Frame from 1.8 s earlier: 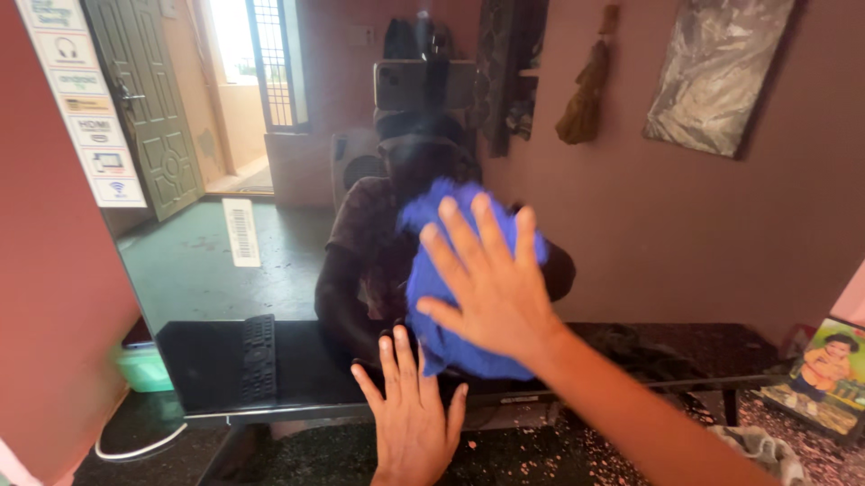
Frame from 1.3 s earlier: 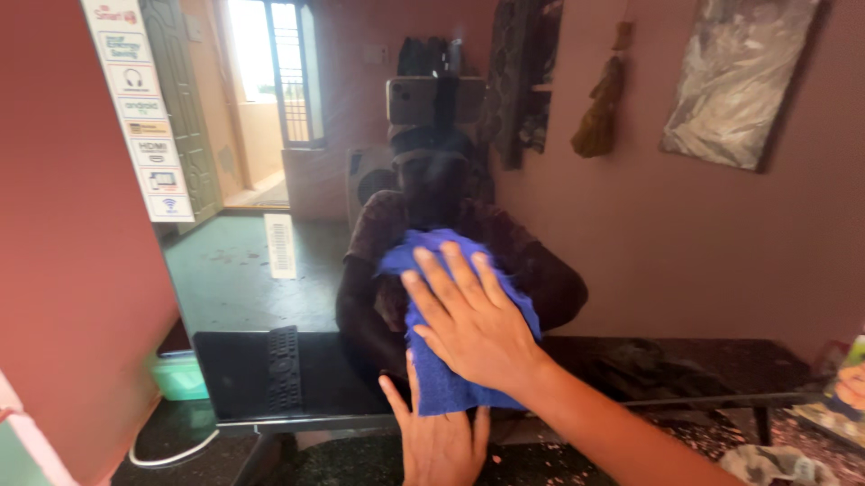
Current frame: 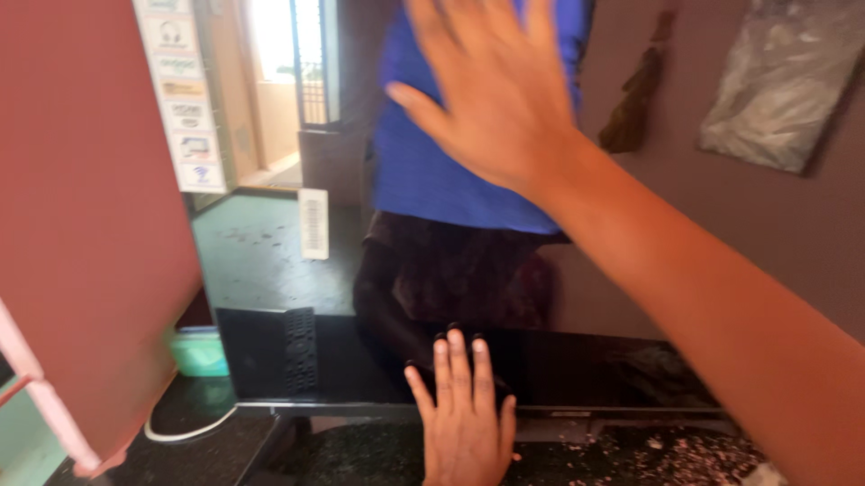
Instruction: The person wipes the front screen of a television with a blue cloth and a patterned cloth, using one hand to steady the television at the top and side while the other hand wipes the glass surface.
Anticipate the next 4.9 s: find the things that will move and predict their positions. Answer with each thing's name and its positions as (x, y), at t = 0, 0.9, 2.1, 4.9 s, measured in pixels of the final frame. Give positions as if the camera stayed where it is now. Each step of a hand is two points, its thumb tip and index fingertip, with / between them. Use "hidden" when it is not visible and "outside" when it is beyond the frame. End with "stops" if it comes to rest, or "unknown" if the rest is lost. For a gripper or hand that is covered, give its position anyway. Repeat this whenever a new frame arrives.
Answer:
blue cloth: (476, 108) (762, 129) outside outside
right hand: (398, 90)/outside (708, 117)/(801, 19) outside outside

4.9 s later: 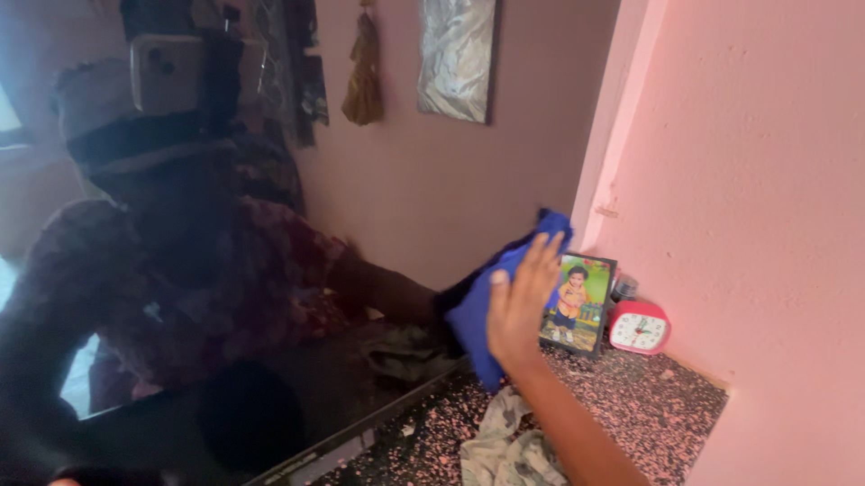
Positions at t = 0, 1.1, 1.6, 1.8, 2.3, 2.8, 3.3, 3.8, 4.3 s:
blue cloth: (507, 297) (521, 306) (468, 341) (510, 313) (487, 338) (519, 312) (493, 320) (387, 386) (469, 324)
right hand: (501, 266)/(549, 231) (516, 280)/(562, 249) (432, 344)/(486, 276) (490, 295)/(546, 249) (458, 323)/(514, 267) (510, 282)/(561, 254) (470, 302)/(525, 256) (353, 407)/(388, 327) (439, 316)/(485, 265)

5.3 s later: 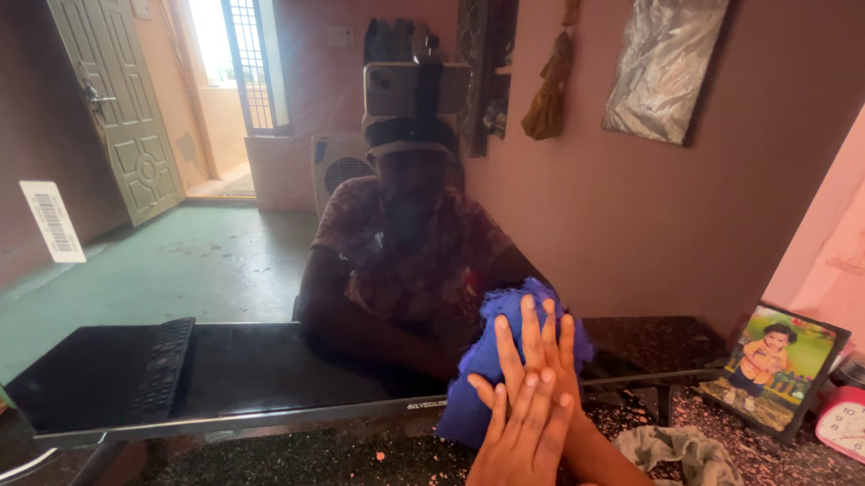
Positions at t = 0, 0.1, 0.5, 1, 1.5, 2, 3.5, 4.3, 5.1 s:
blue cloth: (514, 362) (515, 363) (516, 359) (508, 347) (382, 206) (392, 343) outside outside outside
left hand: (571, 454)/(562, 399) (569, 453)/(559, 400) (564, 450)/(520, 382) (518, 378)/(509, 347) (440, 226)/(390, 191) (410, 373)/(397, 326) outside outside outside
right hand: (477, 374)/(511, 316) (470, 387)/(508, 323) (491, 388)/(524, 321) (512, 371)/(515, 329) (545, 353)/(594, 301) (509, 370)/(535, 315) outside outside outside

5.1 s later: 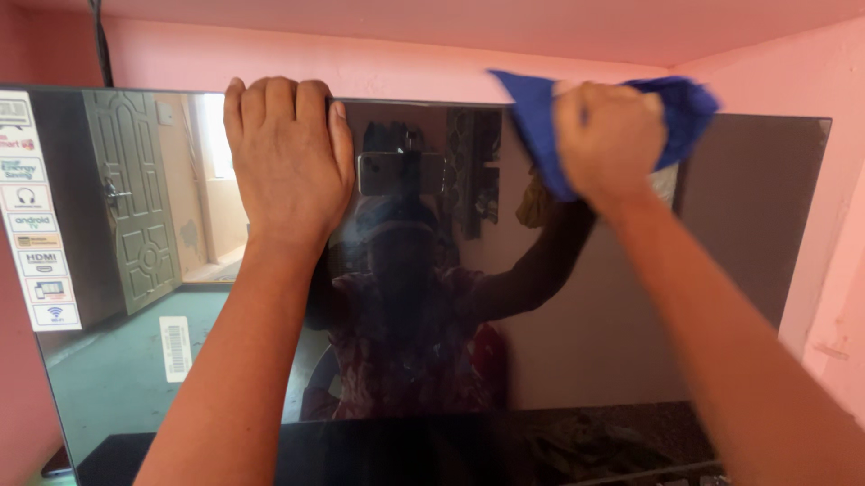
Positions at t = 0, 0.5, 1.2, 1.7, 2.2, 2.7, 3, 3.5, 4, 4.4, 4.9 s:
blue cloth: (601, 128) (559, 128) (707, 133) (411, 126) (555, 124) (710, 133) (670, 130) (447, 134) (568, 147) (729, 161) (648, 157)
left hand: (334, 110)/(320, 106) (336, 111)/(326, 106) (325, 103)/(310, 91) (323, 109)/(305, 97) (329, 108)/(321, 96) (324, 111)/(315, 100) (320, 106)/(306, 96) (319, 105)/(307, 93) (317, 113)/(311, 99) (317, 118)/(310, 104) (305, 124)/(300, 110)
right hand: (564, 88)/(577, 113) (521, 99)/(543, 117) (666, 93)/(676, 133) (379, 82)/(401, 105) (521, 85)/(534, 107) (678, 106)/(683, 140) (629, 89)/(633, 121) (412, 93)/(430, 103) (504, 137)/(559, 74) (680, 145)/(699, 114) (598, 124)/(620, 113)

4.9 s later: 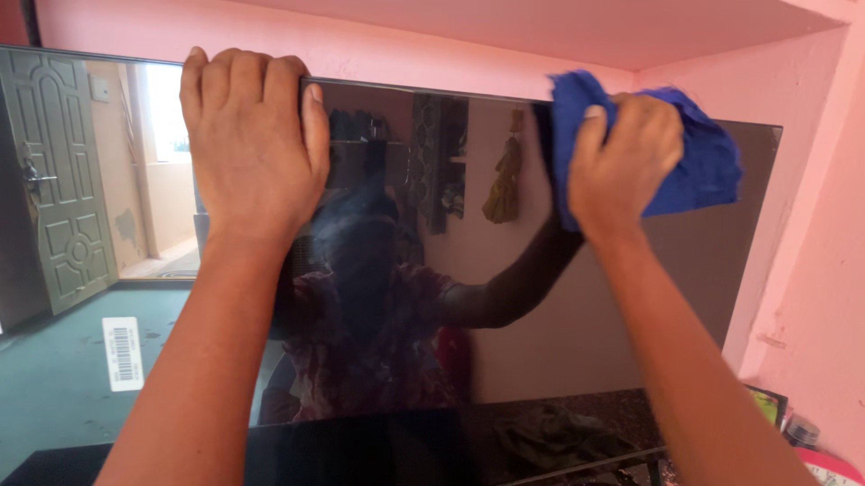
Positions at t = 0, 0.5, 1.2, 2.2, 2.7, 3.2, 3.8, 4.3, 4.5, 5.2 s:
blue cloth: (642, 151) (607, 140) (773, 137) (560, 140) (750, 133) (772, 165) (624, 291) (598, 215) (680, 180) (712, 352)
right hand: (596, 117)/(616, 107) (555, 122)/(573, 91) (760, 120)/(760, 138) (490, 128)/(531, 68) (713, 115)/(720, 116) (734, 161)/(774, 130) (551, 323)/(610, 260) (526, 260)/(579, 178) (600, 201)/(665, 135) (659, 346)/(717, 325)

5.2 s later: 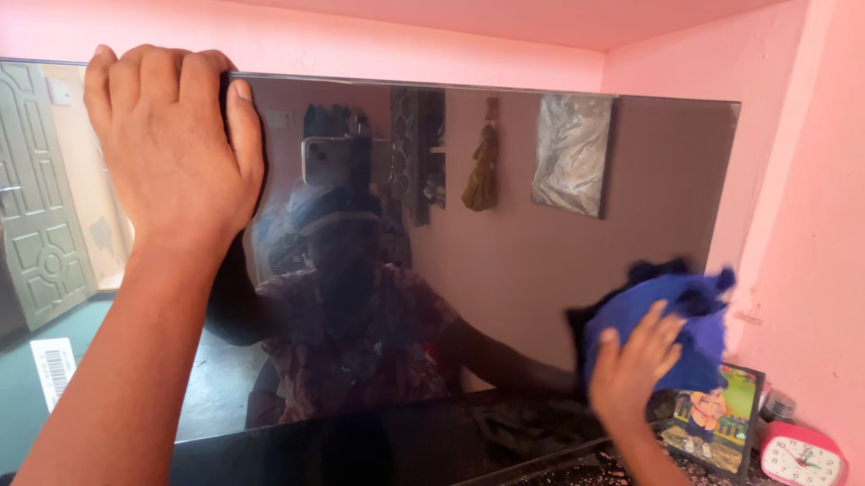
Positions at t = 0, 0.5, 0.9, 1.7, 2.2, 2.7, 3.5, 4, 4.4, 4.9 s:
blue cloth: (660, 331) (487, 379) (355, 327) (626, 159) (600, 284) (482, 246) (511, 302) (557, 164) (533, 235) (567, 216)
left hand: (223, 116)/(216, 97) (217, 111)/(214, 96) (226, 115)/(223, 100) (220, 120)/(214, 104) (216, 122)/(210, 104) (447, 104)/(407, 75) (446, 104)/(404, 80) (446, 106)/(408, 64) (457, 174)/(435, 98) (453, 228)/(440, 152)
right hand: (611, 328)/(665, 305) (429, 423)/(466, 350) (305, 394)/(310, 306) (563, 165)/(632, 121) (539, 300)/(597, 250) (427, 298)/(449, 217) (465, 338)/(493, 271) (484, 199)/(547, 128) (479, 268)/(520, 210) (510, 240)/(558, 177)

